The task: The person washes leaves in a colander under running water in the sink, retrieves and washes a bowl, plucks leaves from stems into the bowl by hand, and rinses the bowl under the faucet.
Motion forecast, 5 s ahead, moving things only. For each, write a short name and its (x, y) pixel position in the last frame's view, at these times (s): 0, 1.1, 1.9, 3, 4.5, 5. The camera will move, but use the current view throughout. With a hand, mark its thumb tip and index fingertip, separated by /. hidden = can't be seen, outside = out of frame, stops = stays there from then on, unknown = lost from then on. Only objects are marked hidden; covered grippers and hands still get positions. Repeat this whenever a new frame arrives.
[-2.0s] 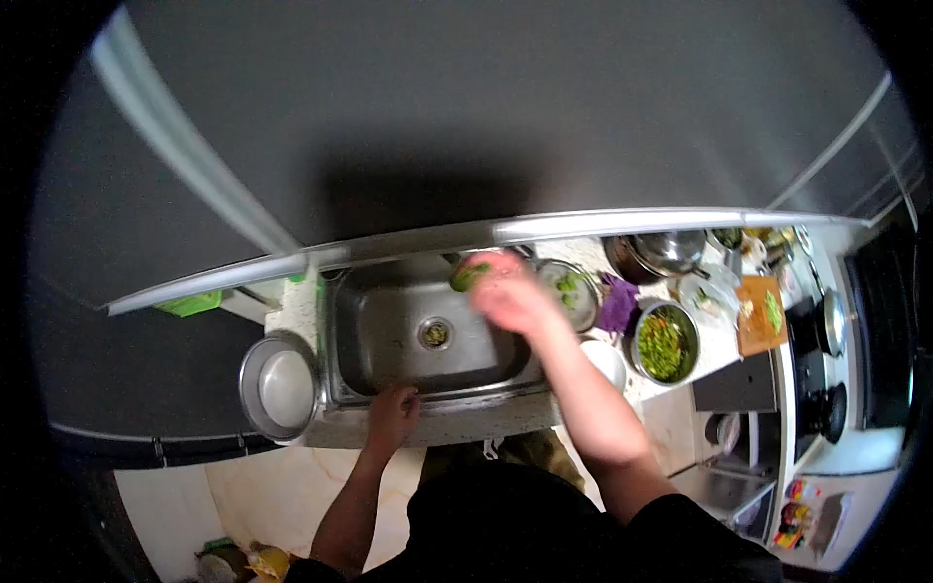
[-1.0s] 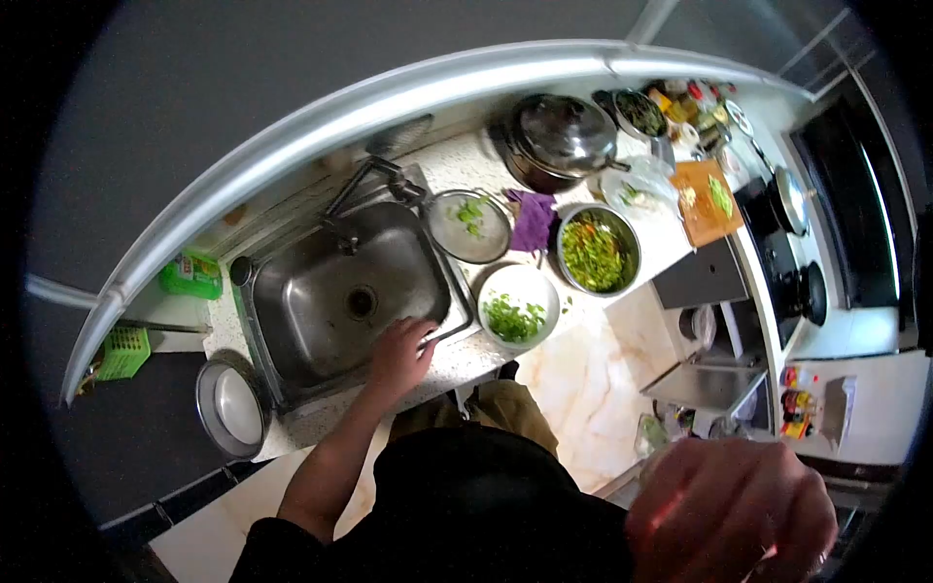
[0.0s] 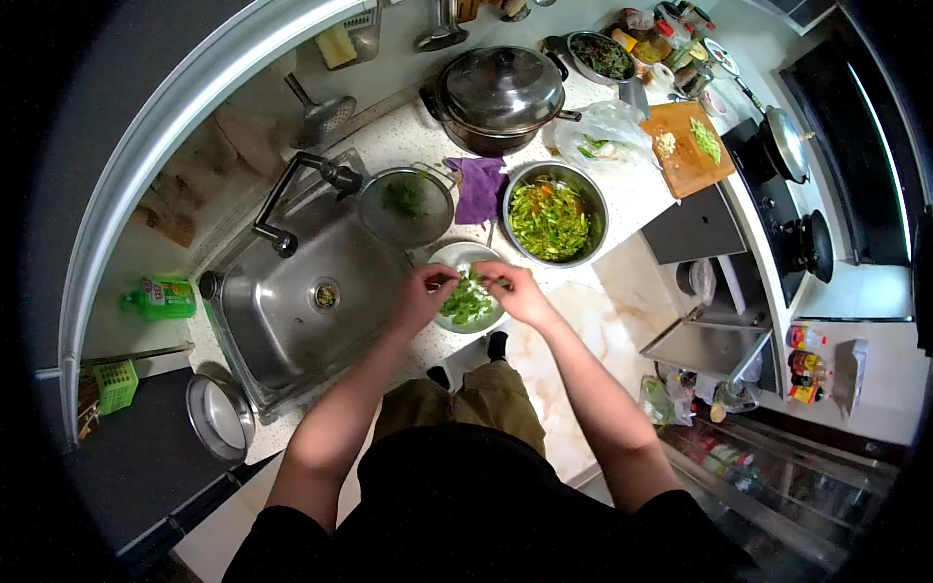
bunch of mint sprigs: (466, 287) (449, 270) (383, 205) (404, 285) (416, 280) (425, 288)
left hand: (455, 284)/(455, 278) (440, 243)/(456, 215) (374, 258)/(369, 198) (382, 252)/(395, 244) (420, 317)/(418, 274) (404, 286)/(428, 273)
right hand: (489, 286)/(477, 267) (504, 230)/(495, 212) (530, 223)/(564, 172) (518, 240)/(494, 221) (480, 316)/(492, 205) (482, 295)/(476, 257)

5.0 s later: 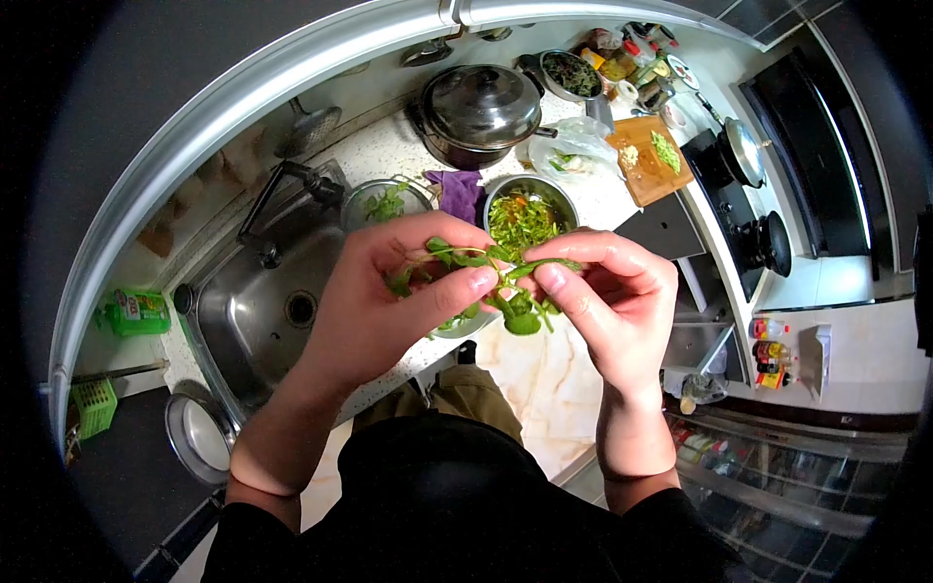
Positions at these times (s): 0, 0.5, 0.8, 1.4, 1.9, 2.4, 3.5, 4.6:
bunch of mint sprigs: (493, 277) (469, 280) (426, 278) (438, 302) (451, 301) (437, 281) hidden hidden
left hand: (483, 274)/(494, 265) (485, 289)/(484, 268) (456, 291)/(451, 279) (433, 300)/(429, 296) (438, 288)/(438, 283) (333, 328)/(333, 319) (260, 402)/(265, 401) (309, 370)/(314, 365)
right hand: (538, 281)/(533, 251) (517, 300)/(521, 277) (491, 269)/(495, 266) (518, 282)/(514, 274) (472, 296)/(466, 302) (453, 290)/(452, 290) (303, 298)/(307, 297) (462, 273)/(456, 266)

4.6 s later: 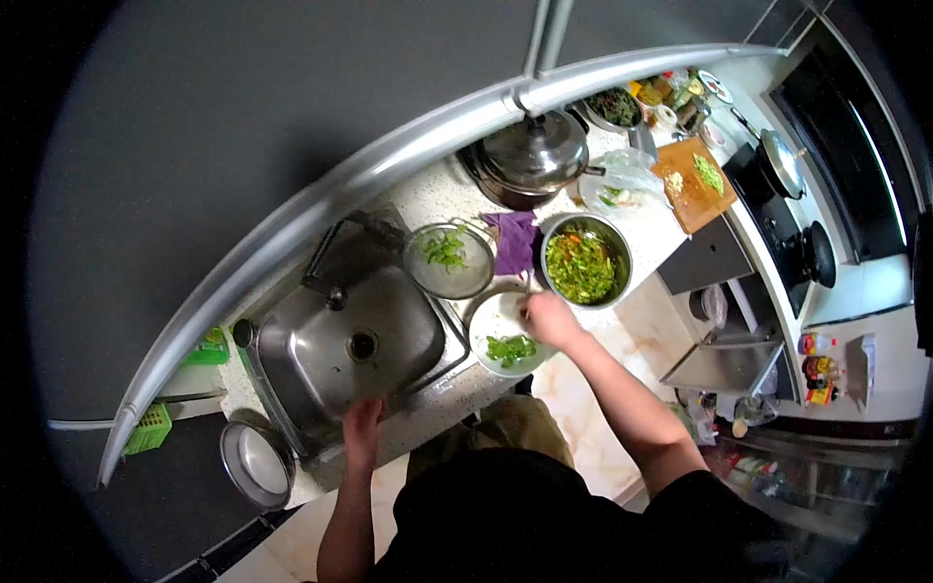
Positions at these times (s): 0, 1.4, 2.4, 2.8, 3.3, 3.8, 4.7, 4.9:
large leafy bunch of mint sprigs: (510, 348) (509, 323) (525, 286) (545, 297) (570, 314) (554, 336) (592, 342) (607, 359)
left hand: (376, 406)/(381, 401) (493, 329)/(491, 327) (505, 313)/(502, 294) (519, 332)/(518, 313) (532, 338)/(532, 316) (529, 342)/(537, 317) (567, 349)/(576, 321) (588, 366)/(606, 344)
right hand: (523, 314)/(518, 307) (533, 308)/(533, 321) (577, 269)/(552, 263) (551, 315)/(545, 307) (573, 318)/(571, 296) (632, 326)/(625, 314) (595, 353)/(591, 324) (613, 350)/(610, 319)

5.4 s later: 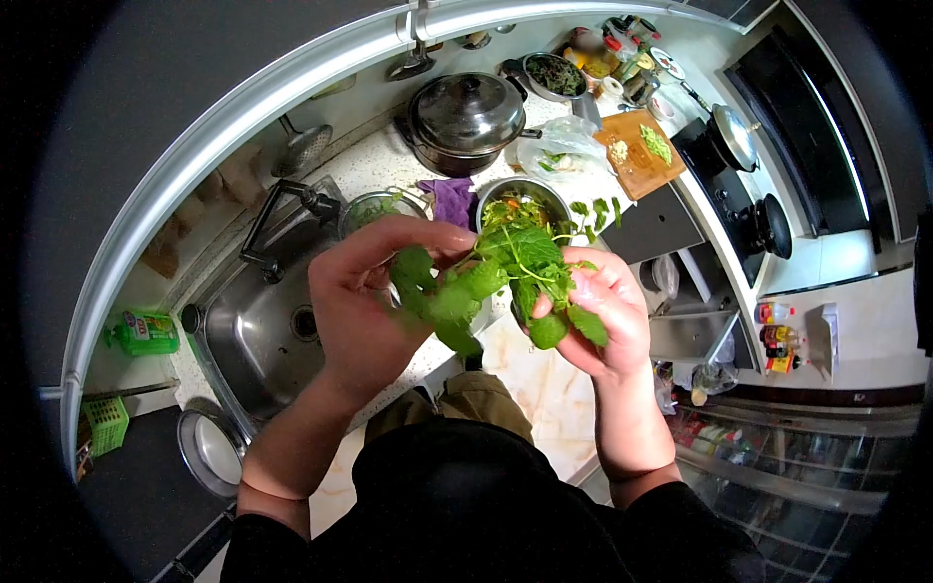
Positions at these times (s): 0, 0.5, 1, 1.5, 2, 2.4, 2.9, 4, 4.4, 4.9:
large leafy bunch of mint sprigs: (499, 277) (499, 217) (483, 232) (459, 251) (465, 246) (427, 262) (448, 286) (457, 274) (439, 281) (495, 257)
left hand: (474, 290)/(456, 236) (463, 250)/(465, 242) (458, 267)/(461, 244) (471, 288)/(470, 268) (459, 267)/(466, 252) (420, 263)/(425, 265) (437, 316)/(443, 308) (441, 326)/(437, 308) (432, 317)/(420, 297) (397, 289)/(410, 244)
right hand: (576, 273)/(543, 275) (508, 297)/(505, 262) (497, 274)/(508, 257) (507, 284)/(508, 242) (488, 268)/(501, 245) (519, 236)/(528, 229) (514, 279)/(513, 278) (503, 309)/(481, 277) (476, 314)/(472, 266) (505, 271)/(496, 239)

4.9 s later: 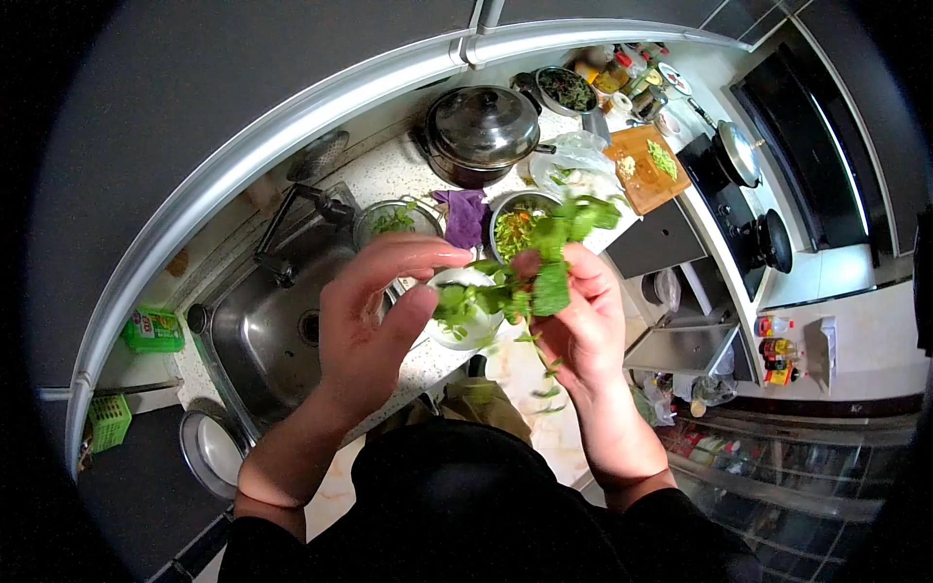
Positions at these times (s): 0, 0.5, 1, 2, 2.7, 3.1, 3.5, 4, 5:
large leafy bunch of mint sprigs: (536, 274) (574, 313) (580, 333) (450, 304) (405, 256) (398, 285) (389, 331) (372, 445) hidden
left hand: (450, 301)/(461, 260) (467, 351)/(477, 310) (458, 363)/(467, 339) (359, 393)/(359, 391) (318, 389)/(321, 388) (267, 433)/(271, 430) (257, 427)/(262, 425) (305, 366)/(308, 365) (318, 387)/(320, 384)
right hand: (545, 287)/(538, 258) (576, 311)/(570, 281) (587, 342)/(575, 305) (469, 304)/(467, 305) (431, 273)/(420, 270) (336, 310)/(337, 311) (348, 314)/(346, 318) (434, 454)/(438, 431) (459, 272)/(462, 271)

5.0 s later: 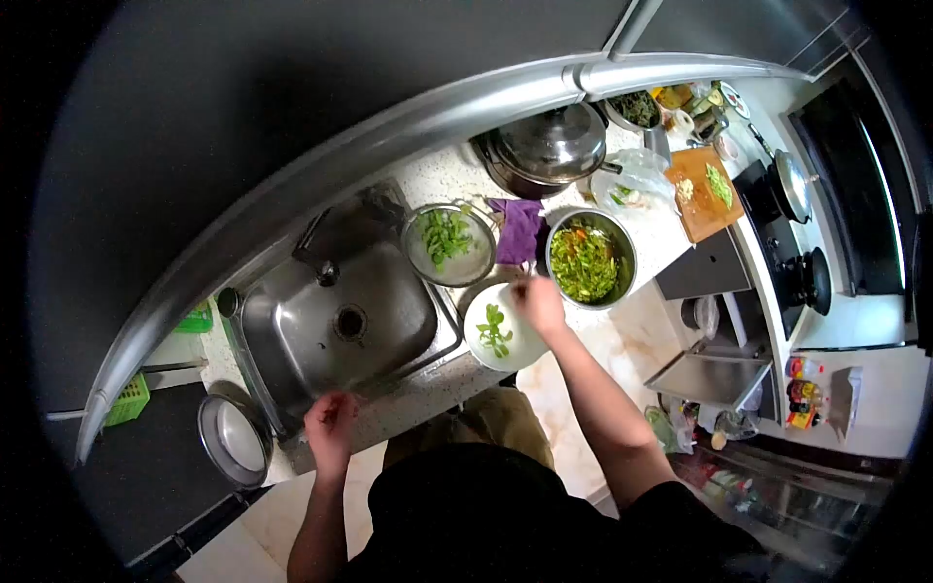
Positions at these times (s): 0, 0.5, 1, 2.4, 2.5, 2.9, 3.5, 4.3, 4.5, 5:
thin-stemmed mint sprig: (494, 331) (501, 320) (549, 313) (680, 322) (684, 328) (684, 343) (689, 384) (482, 326) (486, 331) hidden
left hand: (352, 401)/(355, 398) (438, 360)/(438, 354) (539, 312)/(540, 299) (592, 427)/(593, 410) (586, 429)/(595, 423) (566, 413)/(578, 413) (561, 441)/(574, 429) (355, 424)/(354, 412) (355, 424)/(355, 411) (363, 421)/(363, 407)
right hand: (511, 291)/(514, 289) (509, 326)/(513, 327) (571, 334)/(563, 310) (667, 338)/(664, 302) (668, 340)/(671, 306) (669, 349)/(678, 318) (741, 354)/(705, 368) (506, 325)/(502, 324) (512, 324)/(510, 323) (508, 318)/(510, 319)

